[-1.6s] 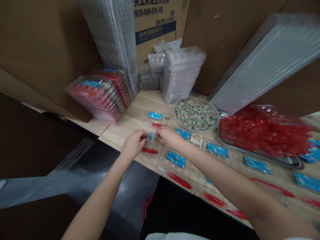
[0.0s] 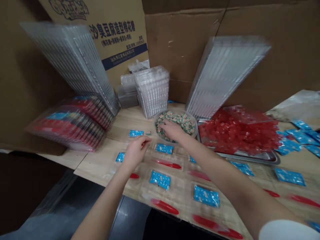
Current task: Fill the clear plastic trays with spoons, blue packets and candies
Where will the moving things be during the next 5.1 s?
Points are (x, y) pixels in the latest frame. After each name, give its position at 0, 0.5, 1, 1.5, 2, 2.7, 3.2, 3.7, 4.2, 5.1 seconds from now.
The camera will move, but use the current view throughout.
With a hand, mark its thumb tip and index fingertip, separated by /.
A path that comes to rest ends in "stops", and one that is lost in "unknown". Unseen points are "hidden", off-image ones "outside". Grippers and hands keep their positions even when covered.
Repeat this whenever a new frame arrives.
small green-and-beige wrapped candy: hidden (177, 123) (178, 123) (176, 123) (182, 121) (180, 127) (168, 127) (181, 136) (184, 149) (179, 154)
left hand: (147, 144)/(150, 143) (173, 126)/(176, 121) (178, 125)/(176, 125) (177, 123)/(176, 124) (182, 127)/(180, 126) (180, 128)/(178, 127) (167, 127)/(164, 125) (181, 135)/(177, 132) (172, 163)/(174, 159) (168, 163)/(171, 161)
right hand: (166, 132)/(161, 128) (174, 126)/(176, 127) (178, 121)/(179, 123) (178, 121)/(180, 121) (184, 115)/(181, 114) (180, 127)/(179, 127) (181, 136)/(178, 134) (181, 134)/(181, 135) (182, 152)/(182, 149) (180, 152)/(179, 153)

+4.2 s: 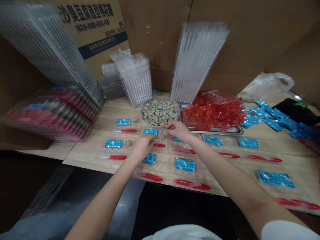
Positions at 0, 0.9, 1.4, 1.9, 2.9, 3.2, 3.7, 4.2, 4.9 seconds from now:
small green-and-beige wrapped candy: (166, 129) (163, 134) stops
left hand: (156, 142)/(158, 138) (153, 143)/(157, 141) (153, 143)/(156, 142) (153, 143)/(156, 143) (161, 111)/(162, 109) (161, 109)/(162, 108) (158, 109)/(158, 106) (158, 110)/(158, 108) (160, 114)/(158, 112)
right hand: (166, 132)/(166, 130) (164, 133)/(164, 134) (165, 134)/(163, 133) (163, 135)/(163, 135) (163, 112)/(163, 113) (162, 110)/(163, 112) (167, 108)/(166, 107) (163, 108)/(162, 108) (162, 112)/(162, 114)

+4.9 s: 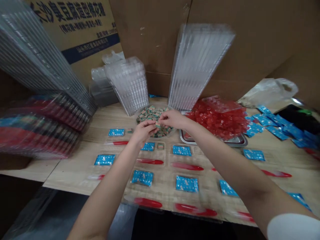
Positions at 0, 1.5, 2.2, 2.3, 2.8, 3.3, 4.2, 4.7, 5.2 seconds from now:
small green-and-beige wrapped candy: (158, 124) (161, 174) (159, 173) (157, 175) (161, 174) stops
left hand: (158, 125)/(156, 123) (157, 180)/(159, 177) (149, 182)/(152, 177) (149, 182)/(152, 178) (156, 177)/(157, 175) (142, 161)/(145, 159) (150, 133)/(152, 130) (162, 121)/(159, 118) (161, 119)/(160, 118)
right hand: (160, 123)/(160, 125) (166, 177)/(163, 179) (163, 175)/(160, 173) (160, 176)/(158, 176) (168, 174)/(166, 177) (178, 144)/(176, 145) (164, 117)/(163, 116) (162, 117)/(163, 115) (161, 119)/(162, 119)

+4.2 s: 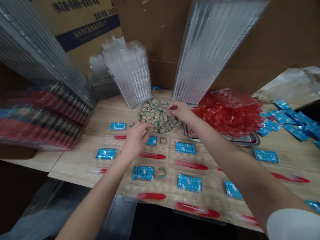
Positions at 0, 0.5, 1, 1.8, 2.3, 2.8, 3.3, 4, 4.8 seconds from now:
small green-and-beige wrapped candy: (167, 109) (164, 112) (165, 113) (164, 117) (151, 114) (160, 116) (152, 110) (187, 129) (200, 145)
left hand: (151, 129)/(154, 125) (165, 116)/(162, 112) (164, 114)/(163, 112) (164, 116)/(164, 115) (153, 114)/(150, 112) (161, 116)/(159, 115) (154, 119)/(152, 106) (189, 133)/(184, 126) (202, 150)/(201, 148)
right hand: (168, 112)/(167, 110) (165, 111)/(166, 110) (164, 114)/(165, 113) (164, 116)/(164, 115) (167, 119)/(166, 118) (162, 116)/(161, 117) (167, 115)/(164, 114) (187, 132)/(186, 128) (204, 147)/(200, 144)

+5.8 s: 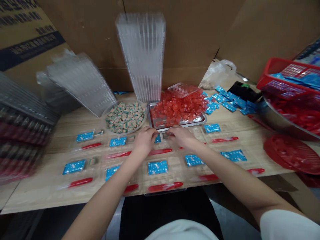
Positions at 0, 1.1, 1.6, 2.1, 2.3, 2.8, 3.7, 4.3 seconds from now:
left hand: (157, 134)/(159, 133) (155, 139)/(158, 136) (154, 138)/(158, 136) (123, 127)/(127, 126) (123, 127)/(127, 126) (129, 112)/(128, 110) (125, 114)/(125, 109) (125, 117)/(123, 109)
right hand: (169, 136)/(167, 135) (167, 134)/(167, 135) (169, 131)/(168, 133) (139, 115)/(138, 113) (135, 115)/(134, 112) (126, 109)/(126, 110) (126, 110)/(129, 112) (126, 114)/(129, 114)

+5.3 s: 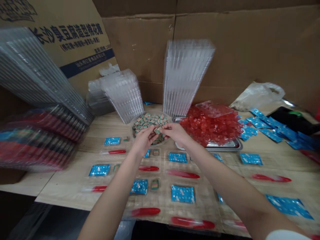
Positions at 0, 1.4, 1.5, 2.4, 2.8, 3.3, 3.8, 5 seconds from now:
small green-and-beige wrapped candy: (158, 131) (158, 129) (159, 129) (163, 130) (194, 172) (200, 195) (203, 191) (204, 197)
left hand: (156, 127)/(157, 126) (157, 127)/(156, 127) (158, 127)/(157, 127) (161, 128)/(161, 129) (188, 175)/(185, 165) (199, 202)/(201, 196) (200, 200)/(203, 195) (163, 150)/(169, 147)
right hand: (157, 130)/(161, 131) (159, 128)/(162, 130) (158, 128)/(161, 129) (165, 129)/(164, 124) (195, 173)/(193, 168) (205, 193)/(202, 192) (211, 194)/(207, 195) (211, 155)/(208, 157)

